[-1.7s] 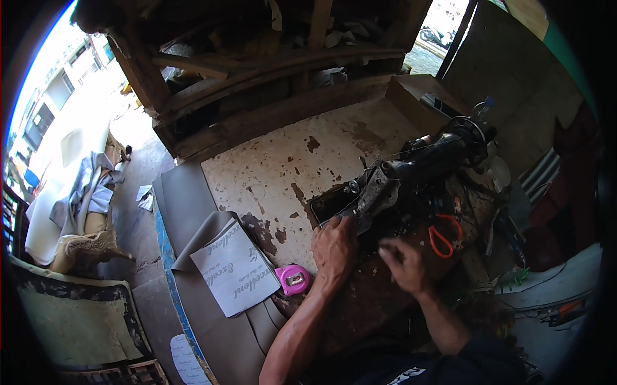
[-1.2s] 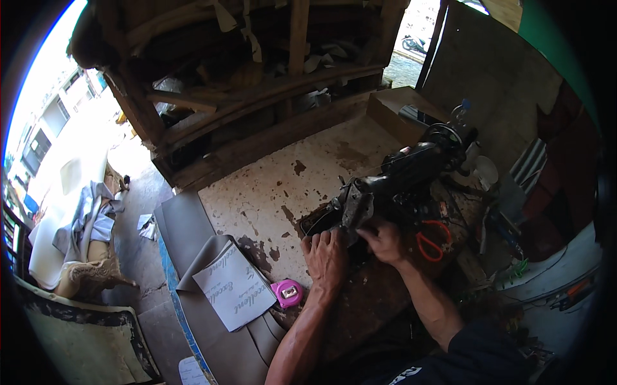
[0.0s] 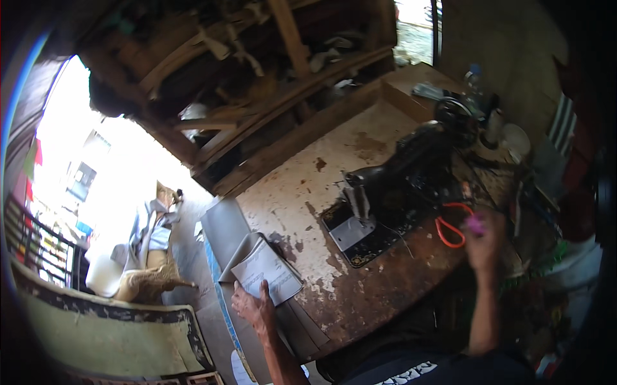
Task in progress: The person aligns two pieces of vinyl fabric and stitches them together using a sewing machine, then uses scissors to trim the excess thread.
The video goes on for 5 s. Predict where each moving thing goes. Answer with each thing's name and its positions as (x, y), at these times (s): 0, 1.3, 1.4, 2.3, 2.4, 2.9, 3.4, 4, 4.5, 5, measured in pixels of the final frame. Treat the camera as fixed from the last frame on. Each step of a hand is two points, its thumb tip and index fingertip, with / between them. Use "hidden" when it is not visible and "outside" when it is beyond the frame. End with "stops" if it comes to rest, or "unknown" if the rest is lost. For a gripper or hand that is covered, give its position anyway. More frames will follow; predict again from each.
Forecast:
pink tape measure: (474, 225) (526, 239) stops
grey vinyl strip: (253, 289) (277, 269) (296, 282) (545, 240) (544, 234) (296, 252) (300, 258) (312, 270) stops
grey vinyl strip: (228, 241) (228, 241) (228, 241) (228, 241) (228, 241) (263, 304) (233, 301) (238, 313) (247, 311) (240, 257)
left hand: (266, 282)/(234, 281) (282, 271)/(281, 261) (320, 291)/(323, 280) (267, 284)/(241, 279) (274, 281)/(248, 275) (287, 315)/(268, 307) (274, 329)/(264, 324) (257, 333)/(247, 325) (257, 331)/(242, 326) (303, 291)/(287, 285)
right hand: (470, 226)/(479, 216) (491, 221)/(499, 206) (405, 272)/(423, 225) (592, 216)/(593, 206) (577, 230)/(582, 219) (253, 157)/(259, 139) (360, 295)/(370, 257) (366, 308)/(365, 291) (368, 309)/(370, 291) (365, 303)/(362, 292)

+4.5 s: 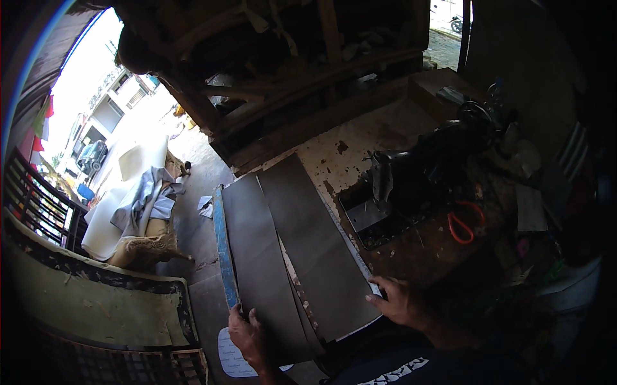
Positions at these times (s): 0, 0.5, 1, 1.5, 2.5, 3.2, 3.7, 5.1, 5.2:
white printed vinyl square: hidden hidden hidden hidden hidden hidden (530, 209) (393, 271) (389, 272)
grey vinyl strip: (316, 250) (320, 247) (272, 251) (302, 335) (261, 231) (255, 250) stops
grey vinyl strip: hidden hidden (337, 263) (274, 240) (323, 210) (352, 242) (349, 234) stops
left hand: (252, 308)/(237, 302) (304, 271)/(288, 264) (243, 283)/(235, 274) (252, 262)/(229, 240) (271, 233)/(261, 231) (320, 214)/(308, 198) (311, 209)/(300, 194) (314, 243)/(332, 237) (319, 247)/(332, 242)
right hand: (369, 294)/(372, 276) (366, 288)/(364, 277) (368, 295)/(358, 291) (328, 264)/(341, 169) (347, 240)/(365, 205) (377, 267)/(376, 261) (520, 219)/(528, 216) (406, 248)/(398, 252) (408, 242)/(401, 243)

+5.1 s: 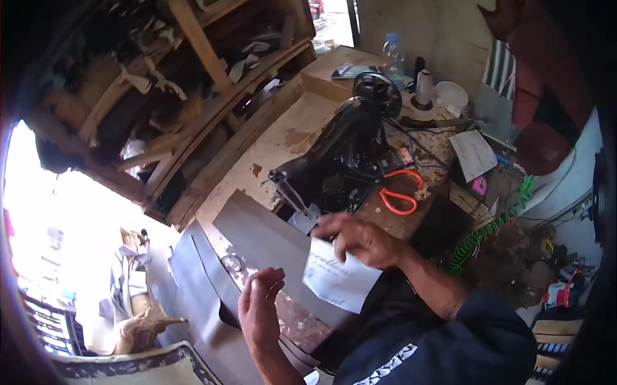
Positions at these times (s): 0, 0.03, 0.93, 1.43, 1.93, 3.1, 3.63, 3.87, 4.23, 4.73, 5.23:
white printed vinyl square: (340, 275) (338, 276) (336, 278) (338, 279) (268, 255) (268, 253) (269, 252) (271, 254) (269, 253) (259, 237) (243, 222)
left hand: (254, 280)/(269, 267) (261, 281)/(273, 270) (294, 279)/(285, 275) (314, 283)/(302, 281) (266, 278)/(257, 279) (267, 279)/(254, 277) (266, 280)/(255, 277) (268, 281)/(258, 278) (267, 280)/(258, 277) (245, 257)/(241, 254) (233, 244)/(229, 241)
right hand: (344, 248)/(337, 256) (346, 240)/(337, 245) (370, 221)/(365, 220) (363, 225)/(360, 223) (364, 225)/(360, 223) (367, 228)/(365, 226) (365, 226)/(363, 225) (367, 227)/(364, 225) (366, 226)/(364, 225) stops

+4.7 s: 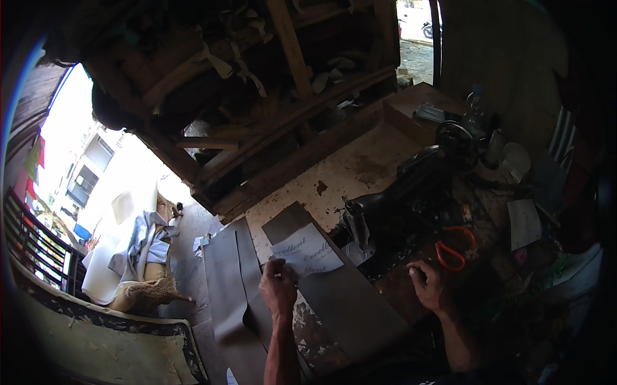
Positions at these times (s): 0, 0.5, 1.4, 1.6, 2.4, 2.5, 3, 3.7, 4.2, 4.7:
white printed vinyl square: (307, 251) (293, 231) (338, 312) (343, 310) (340, 306) (344, 300) (294, 233) (287, 230) stops
left hand: (287, 266)/(283, 261) (277, 250)/(274, 245) (312, 322)/(319, 324) (313, 324)/(317, 335) (317, 321)/(317, 322) (319, 313)/(316, 312) (275, 248)/(272, 246) stops
right hand: (412, 267)/(409, 265) (411, 267)/(409, 265) (504, 238)/(514, 231) (505, 242)/(520, 229) (539, 223)/(543, 209) (525, 226)/(529, 213) (359, 320)/(356, 306) stops

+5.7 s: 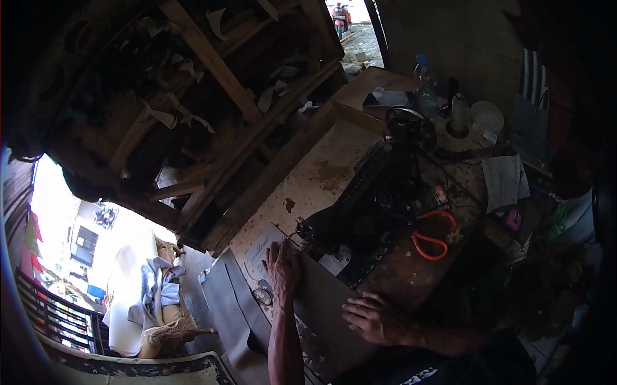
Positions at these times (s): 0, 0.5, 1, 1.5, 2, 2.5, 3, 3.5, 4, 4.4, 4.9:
white printed vinyl square: (269, 248) (269, 248) (269, 251) (273, 252) (273, 252) (273, 252) (274, 247) (268, 241) (248, 312) (265, 304) (263, 306)
grey vinyl strip: (236, 332) (236, 332) (236, 332) (236, 332) (241, 339) (329, 312) (343, 308) (343, 308) (343, 308) (342, 312) (341, 313)
grey vinyl strip: (255, 318) (255, 318) (255, 318) (255, 318) (255, 318) (255, 318) (265, 328) (272, 328) (285, 347) (290, 337) (286, 341)
left hand: (295, 251)/(285, 239) (295, 250)/(284, 239) (296, 249)/(285, 239) (229, 287)/(220, 283) (230, 342)/(226, 340) (314, 339)/(301, 326) (251, 325)/(243, 324) (276, 342)/(260, 340) (260, 344)/(248, 341) (251, 297)/(241, 292) (248, 293)/(240, 288)
right hand: (353, 325)/(346, 314) (352, 325)/(345, 314) (353, 324)/(346, 313) (349, 319)/(343, 307) (300, 300)/(295, 287) (285, 264)/(281, 252) (293, 255)/(287, 250) (278, 243)/(275, 241) (265, 331)/(259, 322) (328, 307)/(324, 283) (333, 308)/(331, 284)

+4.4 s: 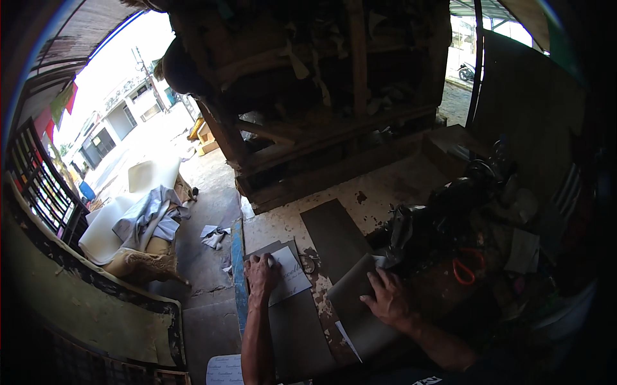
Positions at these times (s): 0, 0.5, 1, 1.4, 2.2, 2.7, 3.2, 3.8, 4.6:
white printed vinyl square: (285, 275) (281, 277) (268, 271) (282, 270) (277, 270) (298, 255) (313, 237) (339, 240) (338, 209)
grey vinyl strip: (365, 308) (363, 309) (361, 309) (365, 306) (404, 327) (402, 326) (497, 331) (525, 246) (530, 268)
grey vinyl strip: (339, 245) (339, 245) (339, 245) (339, 245) (339, 245) (378, 260) (543, 259) (535, 230) (544, 252)
grey vinyl strip: (294, 318) (286, 320) (283, 318) (287, 317) (281, 317) (295, 312) (311, 292) (347, 309) (367, 304)
left hand: (276, 262)/(266, 254) (274, 258)/(267, 250) (277, 244)/(274, 240) (278, 243)/(277, 240) (275, 242)/(274, 238) (291, 222)/(292, 217) (306, 201)/(308, 198) (328, 198)/(334, 191) (326, 131)/(326, 124)
right hand: (361, 296)/(368, 273) (365, 298)/(372, 276) (365, 298)/(372, 277) (368, 294)/(384, 264) (407, 311)/(409, 286) (407, 312)/(408, 286) (524, 302)/(529, 276) (525, 239)/(540, 219) (551, 254)/(567, 249)

